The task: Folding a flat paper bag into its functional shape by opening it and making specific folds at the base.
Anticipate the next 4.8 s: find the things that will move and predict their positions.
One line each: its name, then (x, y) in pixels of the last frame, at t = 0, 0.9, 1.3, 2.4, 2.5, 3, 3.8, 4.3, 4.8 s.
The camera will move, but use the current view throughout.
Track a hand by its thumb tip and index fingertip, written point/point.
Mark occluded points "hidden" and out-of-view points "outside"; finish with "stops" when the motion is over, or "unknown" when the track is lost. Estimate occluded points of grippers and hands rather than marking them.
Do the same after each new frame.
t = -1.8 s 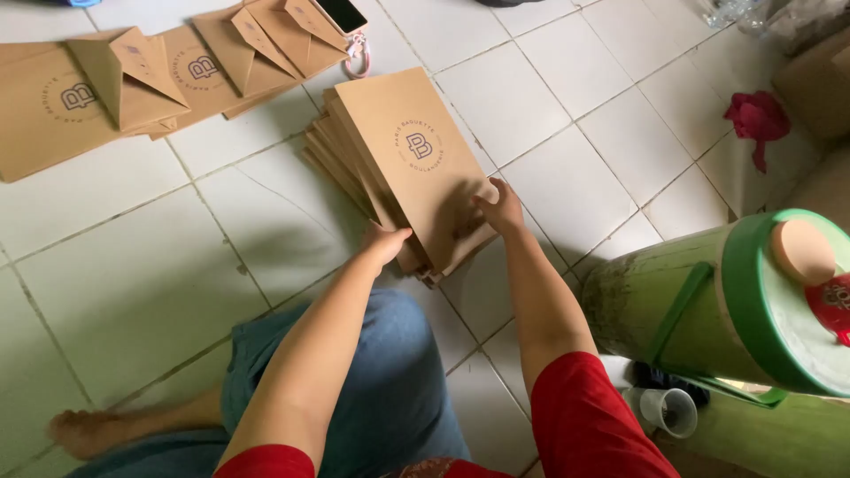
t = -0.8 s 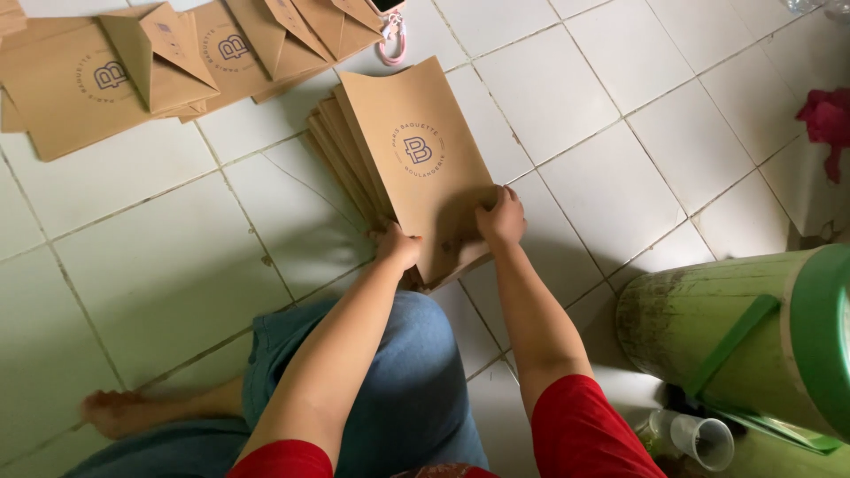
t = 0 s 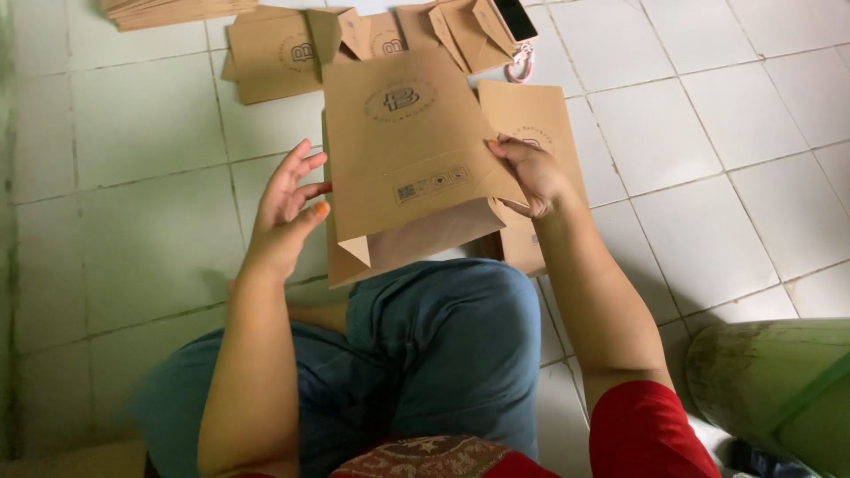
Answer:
brown paper bag with logo: (412, 162) (305, 196) (289, 170) (340, 176) (337, 180) (338, 185) (329, 184) (316, 188) (306, 193)
left hand: (332, 204)/(305, 145) (216, 190)/(213, 132) (350, 244)/(320, 169) (320, 226)/(307, 214) (302, 224)/(286, 214) (336, 287)/(336, 231) (304, 252)/(281, 243) (305, 265)/(290, 247) (284, 259)/(278, 242)
right hand: (496, 144)/(494, 140) (397, 211)/(350, 200) (350, 181)/(371, 179) (407, 260)/(372, 235) (396, 253)/(361, 225) (381, 255)/(379, 248) (374, 256)/(364, 234) (391, 259)/(381, 253) (367, 243)/(359, 215)

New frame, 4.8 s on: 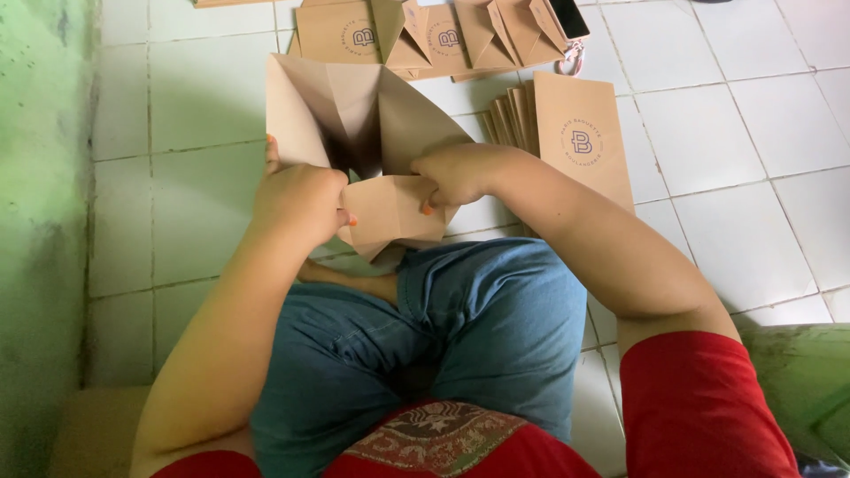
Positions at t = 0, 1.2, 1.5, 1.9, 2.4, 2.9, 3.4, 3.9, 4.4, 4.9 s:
brown paper bag with logo: (369, 157) (374, 127) (372, 126) (358, 129) (355, 134) (354, 146) (342, 179) (324, 183) (323, 179) (329, 173)
left hand: (344, 221)/(338, 205) (380, 207)/(375, 188) (372, 207)/(365, 200) (371, 208)/(363, 215) (384, 221)/(377, 225) (371, 223)/(363, 226) (430, 224)/(420, 237) (383, 145)/(378, 157) (375, 124)/(373, 144) (379, 128)/(381, 144)
right hand: (428, 210)/(417, 182) (411, 211)/(419, 190) (413, 209)/(416, 192) (411, 205)/(415, 198) (383, 231)/(396, 218) (418, 212)/(427, 201) (431, 170)/(434, 156) (415, 167)/(413, 168) (420, 135)/(411, 141) (432, 144)/(429, 152)

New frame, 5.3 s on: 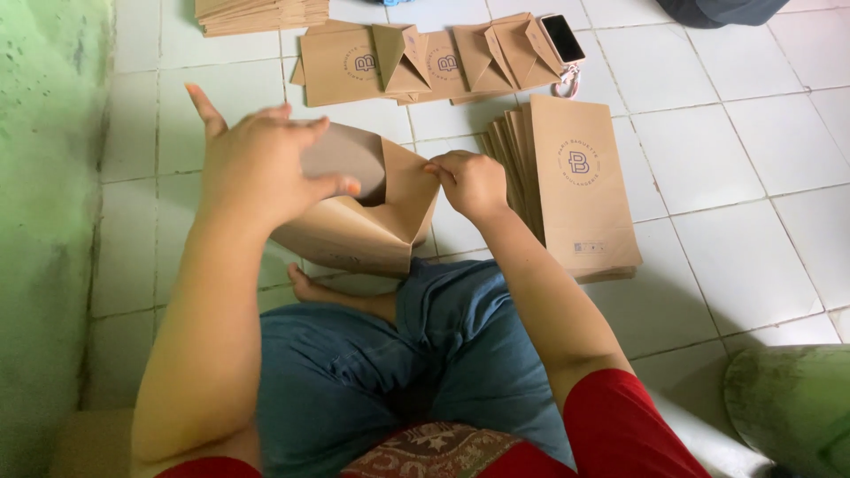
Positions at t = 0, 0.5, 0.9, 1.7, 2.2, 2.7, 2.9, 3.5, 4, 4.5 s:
brown paper bag with logo: (343, 197) (328, 184) (322, 189) (330, 188) (320, 191) (394, 161) (378, 168) (348, 163) (360, 184) (375, 187)
left hand: (367, 186)/(328, 124) (334, 229)/(342, 209) (335, 233)/(344, 218) (350, 207)/(347, 220) (429, 280)/(346, 251) (375, 224)/(328, 182) (361, 241)/(351, 212) (298, 233)/(302, 232) (331, 229)/(326, 239) (345, 235)/(330, 247)
right hand: (432, 166)/(431, 167) (364, 239)/(365, 218) (360, 238)/(359, 232) (405, 243)/(409, 237) (428, 181)/(438, 141) (419, 229)/(430, 189) (380, 256)/(375, 239) (421, 201)/(410, 179) (352, 239)/(344, 201) (373, 227)/(373, 230)

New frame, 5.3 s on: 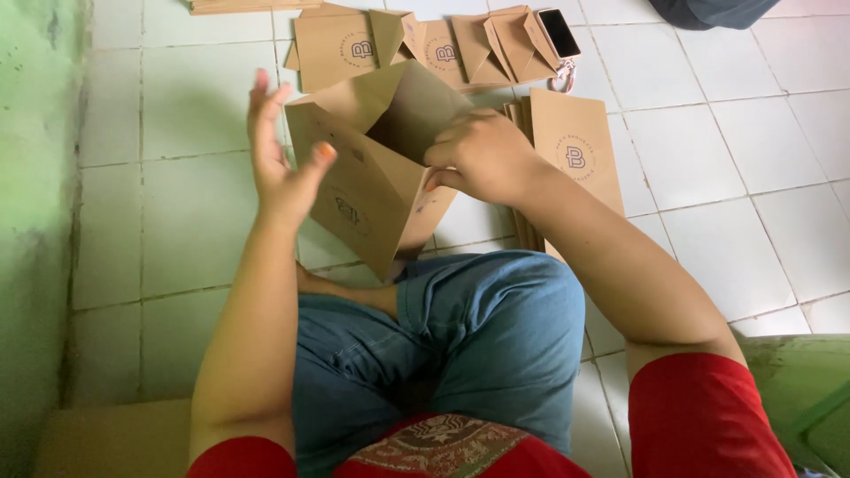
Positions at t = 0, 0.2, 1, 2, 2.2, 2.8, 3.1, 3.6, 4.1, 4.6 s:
brown paper bag with logo: (382, 166) (384, 158) (375, 183) (367, 165) stops
left hand: (327, 145)/(289, 89) (402, 227)/(385, 181) (329, 216)/(323, 192) (384, 232)/(371, 218) (379, 229)/(369, 221) (385, 229)/(374, 229) (386, 229)/(374, 233) (372, 231)/(360, 225) (368, 228)/(358, 226) (371, 232)/(361, 233)
right hand: (426, 178)/(448, 175) (425, 205)/(419, 187) (426, 219)/(413, 178) (415, 227)/(424, 216) (415, 228)/(425, 218) (397, 232)/(406, 227) (399, 233)/(407, 233) (394, 232)/(406, 226) (386, 232)/(396, 229) (388, 233)/(396, 231)

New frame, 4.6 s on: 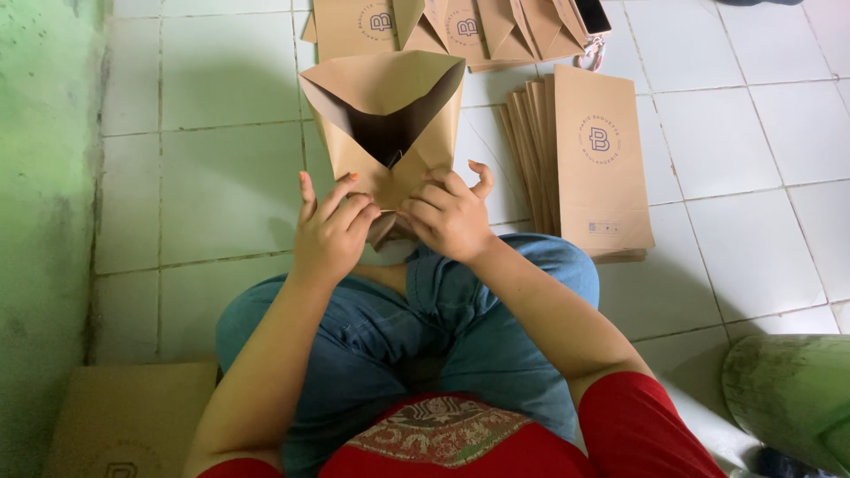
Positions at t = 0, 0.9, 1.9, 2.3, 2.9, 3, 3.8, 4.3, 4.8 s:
brown paper bag with logo: (385, 137) (390, 142) (397, 140) (397, 139) (391, 141) (390, 140) (372, 140) stops
left hand: (382, 208)/(372, 209) (381, 217)/(372, 212) (383, 213)/(373, 216) (383, 213)/(377, 215) (382, 216)/(378, 221) (383, 218)/(379, 222) (397, 217)/(392, 221) (402, 210)/(395, 221) (400, 212)/(392, 227)
right hand: (399, 209)/(408, 208) (393, 214)/(399, 216) (391, 212)/(398, 213) (390, 213)/(398, 214) (422, 210)/(432, 206) (421, 214)/(433, 204) (407, 224)/(417, 211) (419, 216)/(428, 211) (423, 208)/(435, 207)

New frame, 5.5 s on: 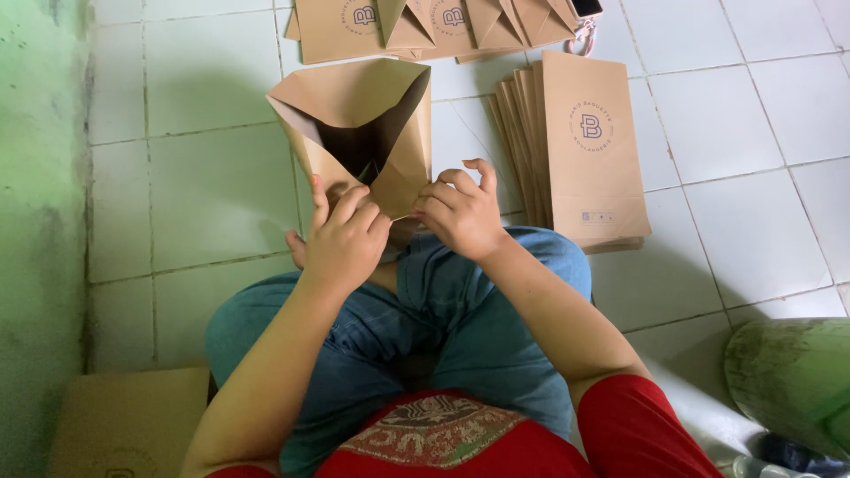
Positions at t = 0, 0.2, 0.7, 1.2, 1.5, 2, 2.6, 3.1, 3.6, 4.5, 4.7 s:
brown paper bag with logo: (357, 143) (349, 144) (349, 145) (350, 139) (339, 132) (340, 157) (333, 167) (331, 172) (327, 167) (321, 144) (322, 142)
left hand: (378, 213)/(372, 230) (378, 214)/(374, 229) (381, 222)/(380, 234) (417, 189)/(413, 213) (428, 184)/(417, 168) (383, 108)/(369, 110) (361, 84)/(363, 108) (308, 81)/(314, 96) (290, 64)/(306, 84) (326, 206)/(336, 187) (329, 207)/(335, 200)
right hand: (411, 202)/(422, 204) (409, 203)/(420, 208) (423, 209)/(429, 206) (435, 145)/(443, 138) (424, 117)/(424, 111) (411, 113)/(408, 117) (391, 116)/(391, 120) (396, 128)/(402, 137) (405, 131)/(401, 136) (381, 180)/(376, 166) (349, 214)/(349, 197)

